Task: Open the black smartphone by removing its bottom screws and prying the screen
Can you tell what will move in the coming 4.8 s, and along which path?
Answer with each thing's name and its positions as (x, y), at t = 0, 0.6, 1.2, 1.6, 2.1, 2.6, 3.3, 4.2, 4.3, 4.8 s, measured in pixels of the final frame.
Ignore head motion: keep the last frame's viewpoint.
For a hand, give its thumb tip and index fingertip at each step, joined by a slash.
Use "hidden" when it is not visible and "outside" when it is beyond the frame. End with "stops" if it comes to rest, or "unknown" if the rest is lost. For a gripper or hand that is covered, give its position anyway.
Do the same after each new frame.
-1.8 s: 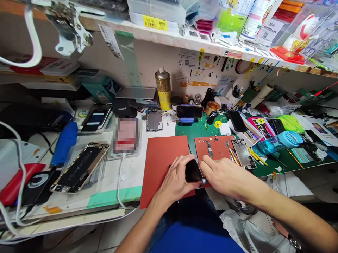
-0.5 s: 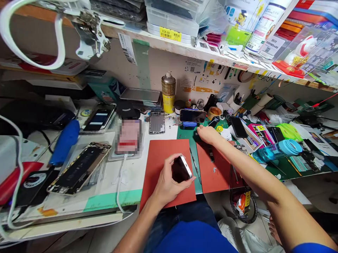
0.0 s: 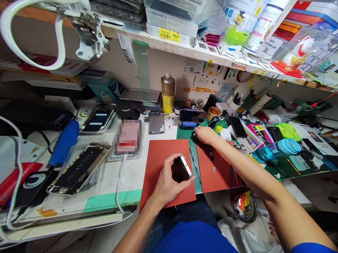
black smartphone with silver frame: (181, 169) (183, 168) (200, 174) (207, 187) (216, 191) (214, 193) (213, 194) (199, 190) (200, 190) (201, 186)
dark precision screwdriver: (196, 131) (199, 133) (221, 189) (241, 210) (244, 209) (241, 207) (241, 218) (228, 219) stops
left hand: (192, 176)/(179, 156) (193, 176)/(180, 155) (199, 179)/(205, 162) (198, 187)/(189, 168) (206, 194)/(203, 190) (209, 193)/(207, 180) (208, 201)/(201, 174) (175, 167)/(197, 156) (176, 165)/(198, 156) (181, 160)/(201, 154)
right hand: (196, 139)/(196, 133) (198, 138)/(199, 133) (209, 185)/(202, 180) (228, 196)/(219, 193) (235, 194)/(223, 190) (230, 197)/(220, 201) (232, 204)/(224, 211) (213, 213)/(205, 224) (214, 214)/(205, 223) (211, 216)/(206, 221)

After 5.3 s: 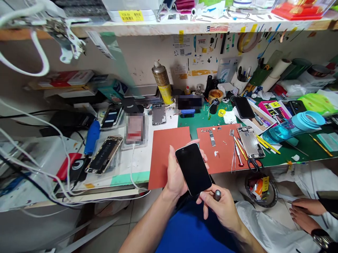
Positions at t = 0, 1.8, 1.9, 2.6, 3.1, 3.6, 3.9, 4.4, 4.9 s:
black smartphone with silver frame: (193, 169) (176, 159) (175, 159) (179, 160) (179, 160) (180, 159) stops
dark precision screwdriver: (217, 195) (225, 155) (231, 157) (207, 161) (207, 160) (198, 161) (195, 160) (191, 153) (188, 148)
left hand: (172, 144)/(199, 141) (187, 167)/(177, 141) (187, 167)/(177, 142) (187, 165)/(178, 142) (186, 166)/(179, 142) (188, 165)/(180, 142) (188, 165)/(181, 141) stops
right hand: (200, 191)/(199, 200) (221, 148)/(214, 152) (240, 149)/(226, 148) (203, 166)/(207, 151) (202, 166)/(204, 151) (191, 163)/(192, 157) (190, 161)/(190, 162) (185, 157)/(184, 155) (186, 153)/(184, 150)

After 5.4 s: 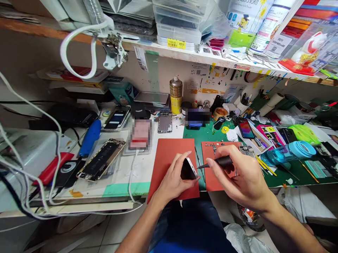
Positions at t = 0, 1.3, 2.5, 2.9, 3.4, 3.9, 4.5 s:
dark precision screwdriver: (218, 162) (218, 159) (202, 179) (202, 180) (209, 170) (204, 172) (202, 175)
left hand: (195, 176)/(191, 152) (194, 175)/(191, 151) (189, 178)/(195, 151) (192, 185)/(198, 156) (194, 176)/(196, 150) (191, 180)/(195, 152) (193, 182)/(197, 155)
right hand: (213, 164)/(215, 163) (213, 160)/(216, 157) (210, 174)/(200, 172) (205, 174)/(198, 171) (203, 164)/(202, 170) (201, 168)/(200, 172) (210, 176)/(198, 173)

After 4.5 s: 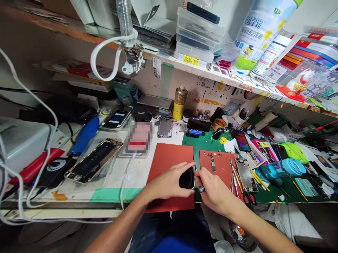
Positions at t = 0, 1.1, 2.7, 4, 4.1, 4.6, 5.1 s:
black smartphone with silver frame: (187, 178) (182, 178) (179, 180) hidden hidden hidden (178, 185)
dark precision screwdriver: (200, 186) (203, 139) (198, 155) stops
dark phone with colorful lock screen: (242, 142) (242, 142) (242, 142) (256, 132) (256, 133) (257, 137) hidden
left hand: (190, 192)/(196, 164) (187, 187)/(187, 159) (185, 182)/(183, 159) unknown
right hand: (207, 187)/(196, 183) (199, 144)/(202, 140) (206, 197)/(206, 207) (250, 138)/(256, 138) (254, 138)/(259, 138) (242, 139)/(245, 139) (241, 133)/(243, 133)

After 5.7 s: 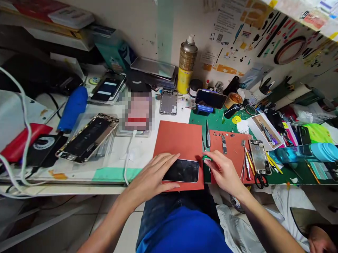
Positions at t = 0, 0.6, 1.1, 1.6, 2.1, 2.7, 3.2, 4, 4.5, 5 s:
metal pry blade with green grip: (205, 157) (196, 157) (193, 159) (200, 160) (196, 164) (196, 164) (195, 160) (193, 157) (192, 158) (188, 158)
left hand: (178, 183)/(180, 155) (176, 179)/(179, 156) (176, 180)/(179, 155) (174, 179)/(179, 160) (173, 180)/(177, 166) (173, 178)/(175, 167) (174, 177)/(174, 168) (176, 178)/(174, 166) stops
right hand: (206, 161)/(200, 155) (201, 162)/(191, 155) (205, 164)/(189, 155) (207, 165)/(197, 158) (206, 171)/(196, 161) (206, 169)/(195, 161) (207, 164)/(194, 158) (203, 159)/(190, 156) (202, 159)/(191, 156) (196, 159)/(187, 156)

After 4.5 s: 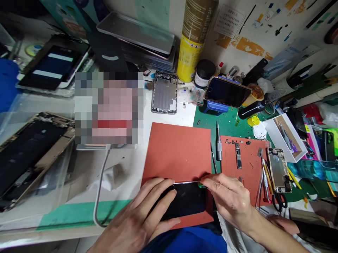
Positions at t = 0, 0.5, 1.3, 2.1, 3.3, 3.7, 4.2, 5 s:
black smartphone with silver frame: (182, 199) (181, 201) (181, 201) (181, 202) (180, 205) stops
metal pry blade with green grip: (202, 186) (196, 186) (197, 186) (195, 184) (197, 178) stops
black squeeze bottle with nozzle: (251, 110) (251, 110) (251, 110) (251, 110) hidden (240, 207) (228, 201) (260, 195)
left hand: (177, 216)/(175, 193) (176, 214)/(174, 193) (178, 216)/(180, 194) (178, 217)/(180, 191) (173, 222)/(173, 189) (176, 224)/(173, 190) stops
right hand: (215, 185)/(200, 183) (207, 186)/(194, 184) (201, 185)/(193, 185) (209, 182)/(192, 183) unknown

